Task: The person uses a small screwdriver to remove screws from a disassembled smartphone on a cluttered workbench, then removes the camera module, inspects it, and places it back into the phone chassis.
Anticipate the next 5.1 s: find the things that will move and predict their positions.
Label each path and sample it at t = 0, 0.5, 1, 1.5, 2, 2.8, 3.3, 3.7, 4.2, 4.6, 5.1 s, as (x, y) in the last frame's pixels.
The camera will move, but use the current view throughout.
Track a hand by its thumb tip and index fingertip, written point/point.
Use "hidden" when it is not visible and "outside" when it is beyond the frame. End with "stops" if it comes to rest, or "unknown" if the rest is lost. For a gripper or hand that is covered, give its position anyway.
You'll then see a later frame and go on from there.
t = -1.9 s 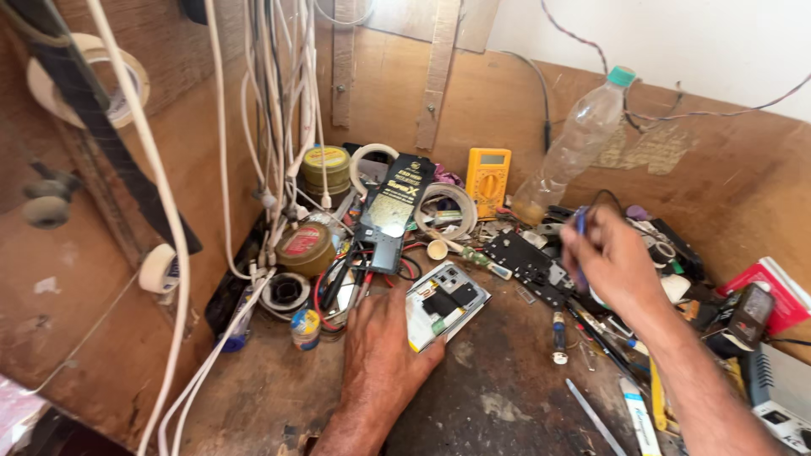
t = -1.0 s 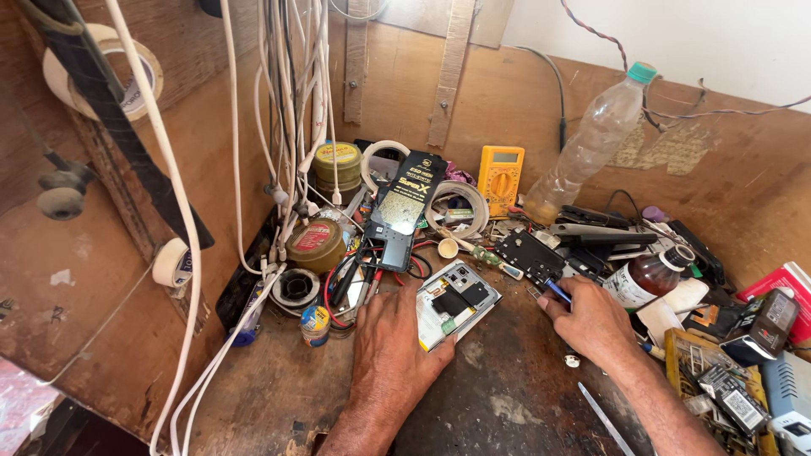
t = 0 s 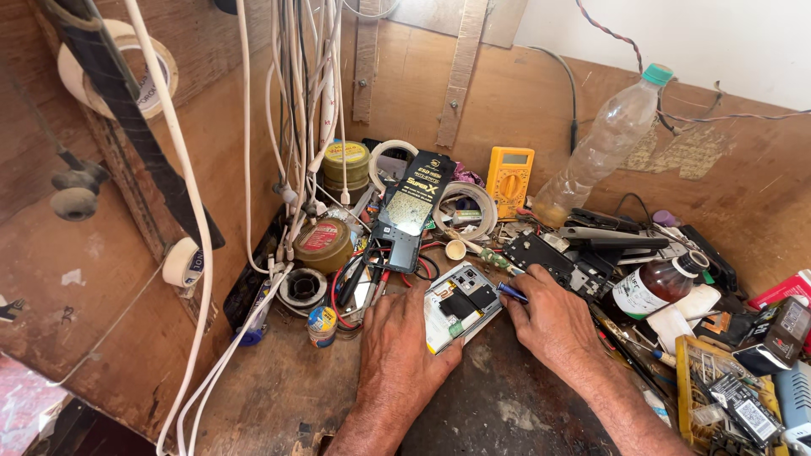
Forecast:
small blue screwdriver: (513, 293) (535, 282) (548, 285) (539, 292) (537, 292) (537, 291) (530, 274) (530, 270) (527, 272) (528, 270) (525, 264)
right hand: (506, 304)/(517, 294) (522, 284)/(532, 284) (547, 280)/(556, 264) (535, 293)/(544, 272) (535, 291)/(542, 272) (534, 290)/(542, 272) (521, 277)/(529, 266) (513, 273)/(536, 255) (519, 270)/(540, 259) (514, 271)/(531, 257) (513, 267)/(531, 256)

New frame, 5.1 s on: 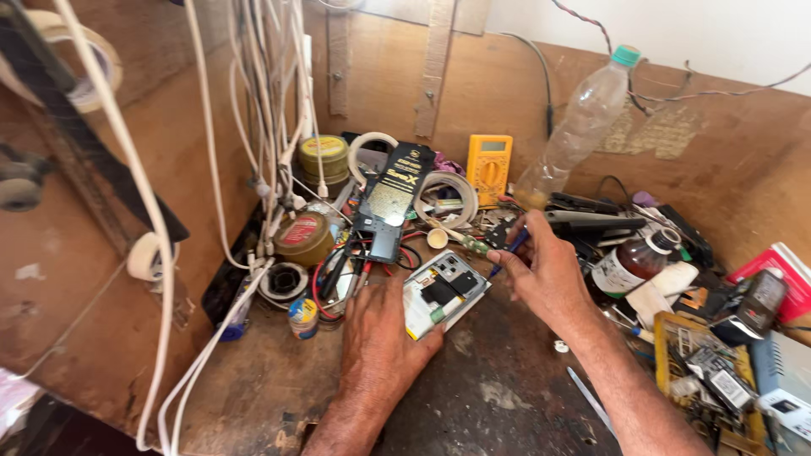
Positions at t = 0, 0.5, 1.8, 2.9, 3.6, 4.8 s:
small blue screwdriver: (509, 251) (509, 259) (539, 302) (528, 289) (547, 315) (547, 315)
left hand: (435, 331)/(404, 275) (437, 330)/(405, 270) (403, 264)/(383, 239) (400, 222)/(369, 183) (424, 224)/(390, 186) (443, 223)/(445, 209)
right hand: (497, 254)/(514, 243) (498, 255)/(516, 243) (525, 305)/(538, 296) (508, 313)/(520, 301) (532, 278)/(543, 251) (514, 263)/(507, 251)

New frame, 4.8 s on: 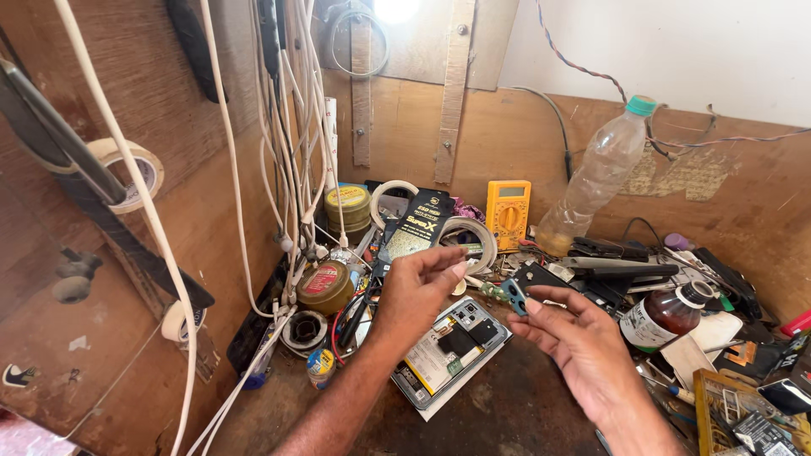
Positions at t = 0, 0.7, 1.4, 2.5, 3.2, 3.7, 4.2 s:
disassembled smartphone: (446, 350) (446, 350) (446, 350) (446, 350) (464, 339) (462, 336) (464, 330)
green camera module cover: (514, 296) (494, 305) (474, 294) (452, 302) (523, 343) (527, 345) (537, 340)
left hand: (463, 267)/(466, 252) (479, 324)/(474, 280) (469, 311)/(467, 285) (457, 314)/(442, 286) (478, 380)/(434, 305) (468, 380)/(426, 297) (466, 378)/(421, 293)
right hand: (539, 307)/(531, 294) (516, 295)/(504, 302) (483, 281)/(479, 287) (518, 314)/(518, 309) (538, 345)/(539, 329) (541, 345)/(544, 333) (553, 344)/(557, 333)

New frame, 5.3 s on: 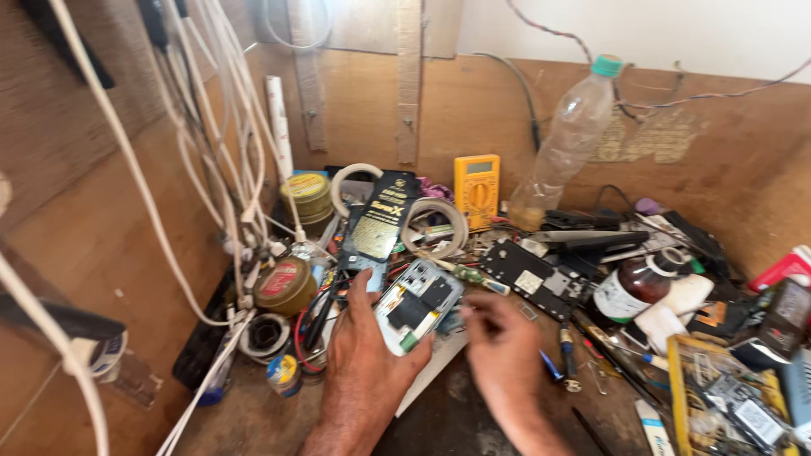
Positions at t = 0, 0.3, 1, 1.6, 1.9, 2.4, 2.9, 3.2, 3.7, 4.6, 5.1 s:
disassembled smartphone: (411, 310) (408, 324) (381, 300) (391, 314) (398, 322) (405, 333) (403, 339) (391, 330) (410, 330) (437, 334) (438, 334)
green camera module cover: (452, 320) (445, 323) (428, 327) (458, 311) (454, 317) (454, 317) (454, 317) (454, 317) (454, 317) hidden hidden
left hand: (427, 340)/(364, 265) (425, 352)/(365, 277) (403, 326)/(330, 258) (409, 340)/(343, 269) (414, 346)/(355, 273) (418, 365)/(365, 286) (417, 371)/(363, 289) (406, 358)/(341, 278) (424, 355)/(362, 283) (446, 371)/(398, 291) (449, 374)/(398, 292)
right hand: (462, 309)/(464, 300) (491, 325)/(491, 315) (458, 346)/(472, 326) (450, 314)/(463, 306) (471, 314)/(477, 303) (567, 369)/(578, 368) (579, 353)/(591, 356) (512, 322)/(511, 322) (472, 319)/(474, 315) (472, 298)/(481, 300) (462, 298)/(467, 297)

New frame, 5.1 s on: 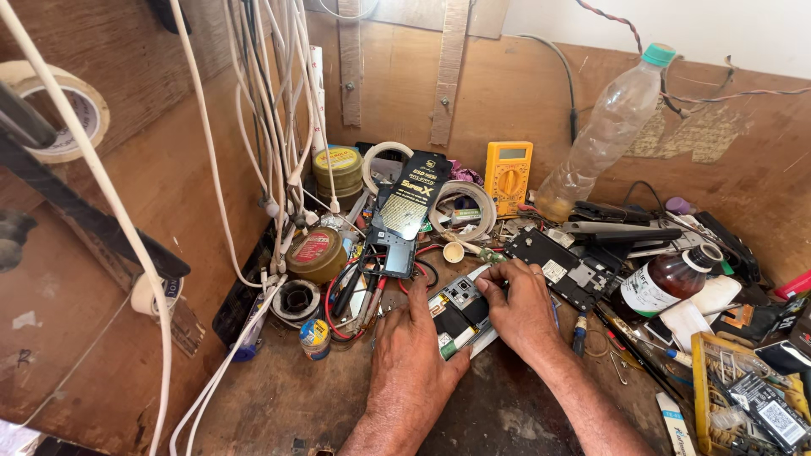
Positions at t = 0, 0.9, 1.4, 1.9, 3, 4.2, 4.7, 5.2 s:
small blue screwdriver: (555, 313) (555, 313) (555, 313) (555, 313) (555, 313) (559, 335) (557, 326) (584, 281)
right hand: (480, 285)/(485, 285) (471, 291)/(479, 288) (473, 286)/(483, 285) (470, 285)/(482, 287) (467, 282)/(483, 289) (564, 332)/(573, 336) (551, 344)/(577, 351) (577, 290)/(581, 280)

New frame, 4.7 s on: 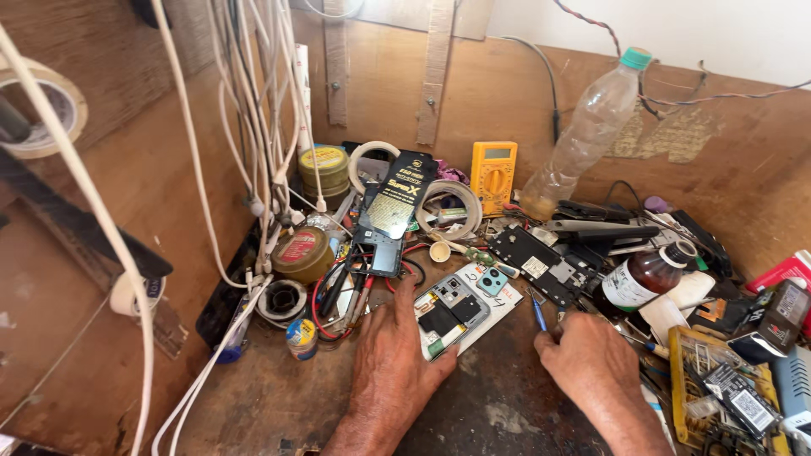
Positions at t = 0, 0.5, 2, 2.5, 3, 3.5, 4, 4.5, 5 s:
small blue screwdriver: (541, 322) (573, 276) (495, 267) (498, 265) (496, 267) (493, 265) (485, 254) stops
right hand: (536, 341)/(561, 347) (560, 287)/(565, 277) (493, 265)/(501, 242) (495, 265)/(505, 241) (494, 265)/(503, 241) (490, 264)/(497, 244) (474, 255)/(486, 245) (467, 256)/(486, 239) (471, 252)/(490, 238)

